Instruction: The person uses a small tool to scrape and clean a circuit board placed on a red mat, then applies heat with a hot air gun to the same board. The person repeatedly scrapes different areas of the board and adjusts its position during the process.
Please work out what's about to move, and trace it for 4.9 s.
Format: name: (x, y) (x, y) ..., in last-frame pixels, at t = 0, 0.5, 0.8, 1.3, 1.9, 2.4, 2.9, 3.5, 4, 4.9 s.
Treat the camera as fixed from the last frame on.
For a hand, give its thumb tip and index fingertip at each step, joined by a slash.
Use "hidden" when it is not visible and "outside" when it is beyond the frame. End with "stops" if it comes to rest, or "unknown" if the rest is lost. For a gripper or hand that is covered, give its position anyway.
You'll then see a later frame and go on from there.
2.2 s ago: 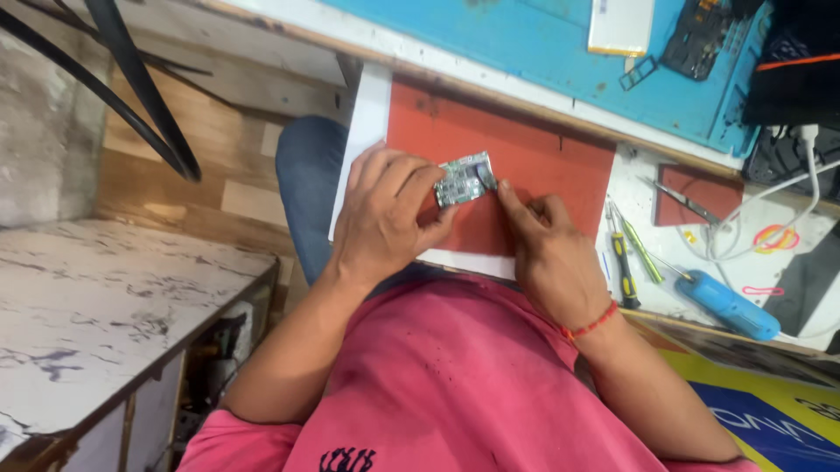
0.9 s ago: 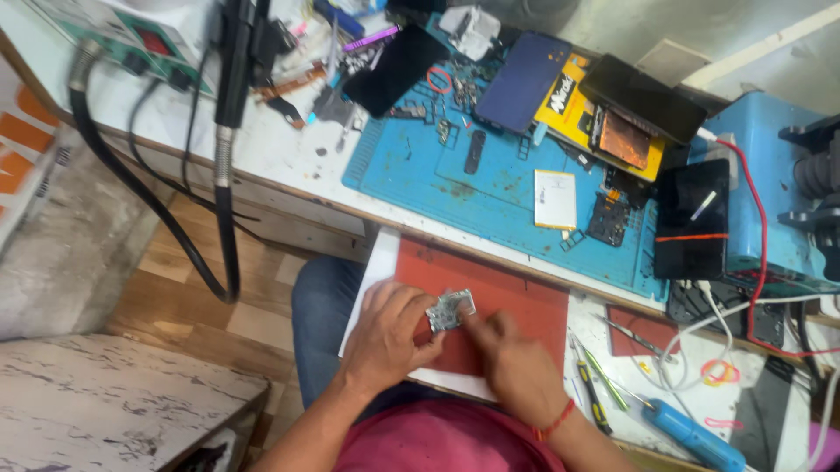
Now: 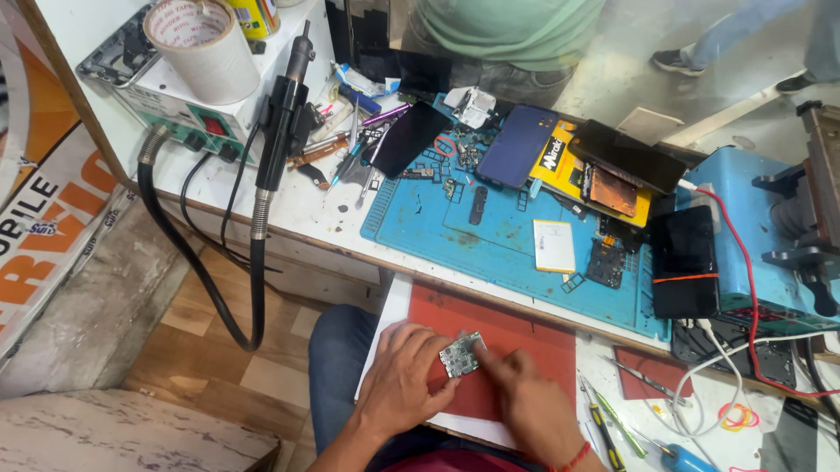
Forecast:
purple toothbrush: (470, 344) (464, 350) (474, 330) (468, 325) (452, 362) (456, 359) (454, 357) (438, 339) (472, 336) (461, 346)
left hand: (453, 381)/(449, 337) (455, 378)/(449, 335) (452, 376)/(445, 336) (451, 369)/(443, 332) (445, 370)/(440, 335) (445, 369)/(437, 338) (449, 369)/(436, 336) (444, 366)/(433, 326) (448, 367)/(433, 332) (447, 371)/(429, 339)
right hand: (503, 390)/(477, 345) (496, 387)/(474, 348) (493, 381)/(475, 344) (495, 382)/(471, 344) (487, 388)/(461, 350) (497, 396)/(474, 360) (498, 387)/(470, 350) (478, 389)/(453, 346) (505, 402)/(480, 354) (495, 383)/(472, 343)

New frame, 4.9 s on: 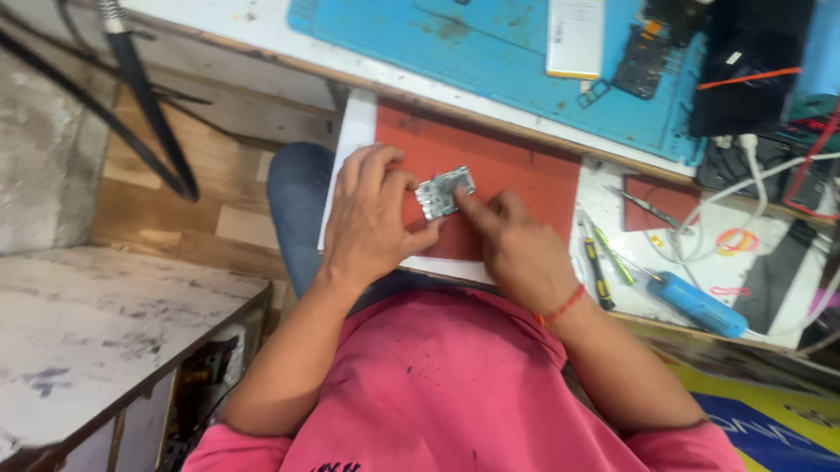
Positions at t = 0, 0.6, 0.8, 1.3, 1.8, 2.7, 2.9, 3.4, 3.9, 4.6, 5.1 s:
purple toothbrush: (450, 189) (449, 191) (455, 171) (463, 177) (457, 170) (460, 168) (442, 172) (458, 200) (453, 193) (466, 178) (451, 168)

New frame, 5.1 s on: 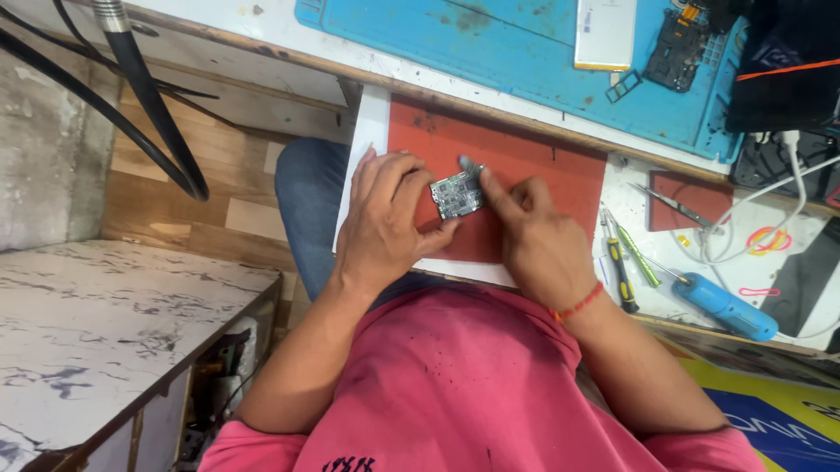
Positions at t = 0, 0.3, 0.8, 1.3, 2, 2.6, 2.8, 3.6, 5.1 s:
purple toothbrush: (470, 169) (467, 181) (569, 186) (613, 219) stops
black hot air gun with hose: hidden hidden outside (335, 1) (384, 280) (321, 234) (310, 247) (339, 226) (336, 237)
left hand: (452, 222)/(430, 178) (451, 225)/(430, 180) (233, 32)/outside (335, 26)/outside (454, 276)/(451, 242) (383, 213)/(382, 189) (370, 217)/(365, 190) (384, 204)/(387, 183) (400, 209)/(393, 186)
right hand: (510, 234)/(479, 185) (510, 236)/(476, 192) (567, 213)/(580, 170) (565, 229)/(615, 203) (436, 276)/(445, 233) (488, 232)/(499, 197) (487, 228)/(497, 193) (484, 218)/(474, 172) (495, 205)/(485, 168)

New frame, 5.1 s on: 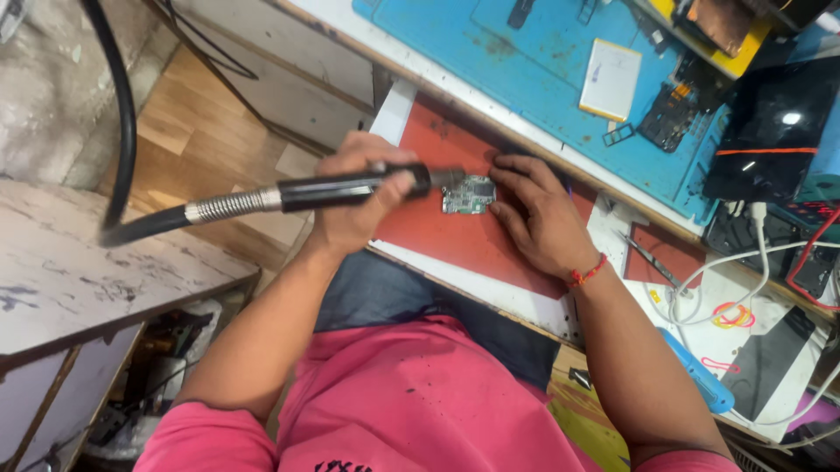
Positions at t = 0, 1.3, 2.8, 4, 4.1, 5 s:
black hot air gun with hose: (352, 189) (354, 200) (364, 201) (361, 207) (354, 194) (360, 194)
left hand: (413, 179)/(410, 159) (415, 197)/(407, 172) (422, 199)/(412, 168) (422, 206)/(413, 178) (419, 193)/(409, 168) (423, 192)/(413, 166)

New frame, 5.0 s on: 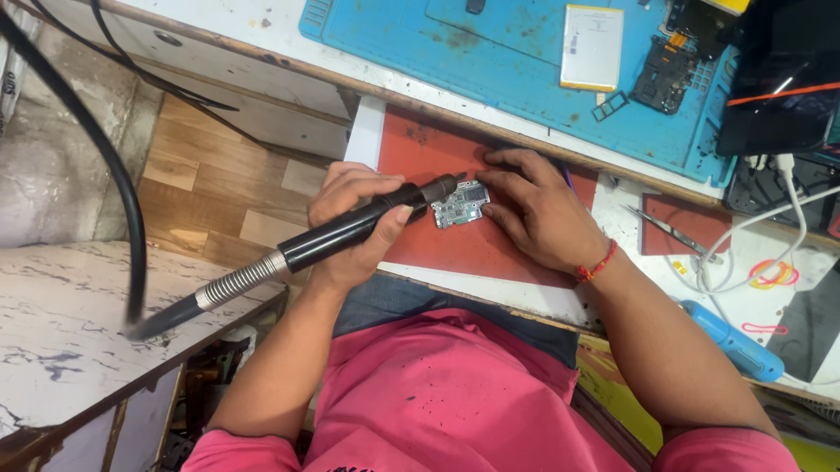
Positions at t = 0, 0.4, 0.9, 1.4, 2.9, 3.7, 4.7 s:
black hot air gun with hose: (352, 227) (351, 225) (347, 232) (328, 226) (351, 245) (348, 234) (331, 235)
left hand: (415, 215)/(402, 189) (409, 214)/(397, 192) (412, 221)/(399, 195) (387, 202)/(374, 181) (409, 228)/(398, 198) (413, 224)/(399, 195) (397, 218)/(386, 193)

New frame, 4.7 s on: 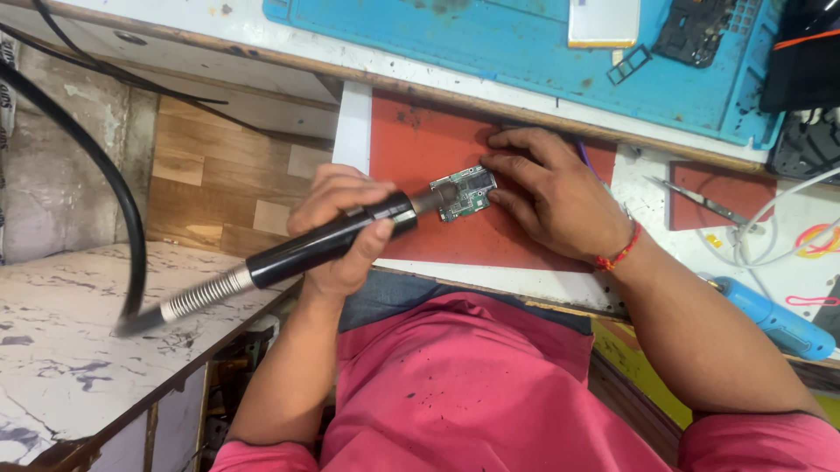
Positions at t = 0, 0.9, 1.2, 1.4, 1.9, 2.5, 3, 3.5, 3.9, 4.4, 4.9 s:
black hot air gun with hose: (331, 241) (349, 246) (351, 252) (352, 248) (350, 247) (338, 247) (341, 237) (348, 236) (351, 245) (439, 208) outside
left hand: (399, 218)/(385, 191) (416, 238)/(405, 209) (424, 247)/(413, 213) (419, 242)/(408, 208) (419, 240)/(407, 207) (397, 219)/(382, 194) (403, 218)/(388, 190) (412, 226)/(402, 197) (414, 230)/(402, 199) (376, 247)/(382, 207) outside
right hand: (498, 196)/(488, 158) (497, 194)/(487, 156) (496, 193)/(486, 155) (497, 194)/(486, 155) (498, 194)/(486, 155) (501, 193)/(492, 156) (493, 202)/(485, 151) (502, 197)/(492, 155) (501, 197)/(492, 157) (496, 205)/(497, 152) (479, 225)/(480, 164)

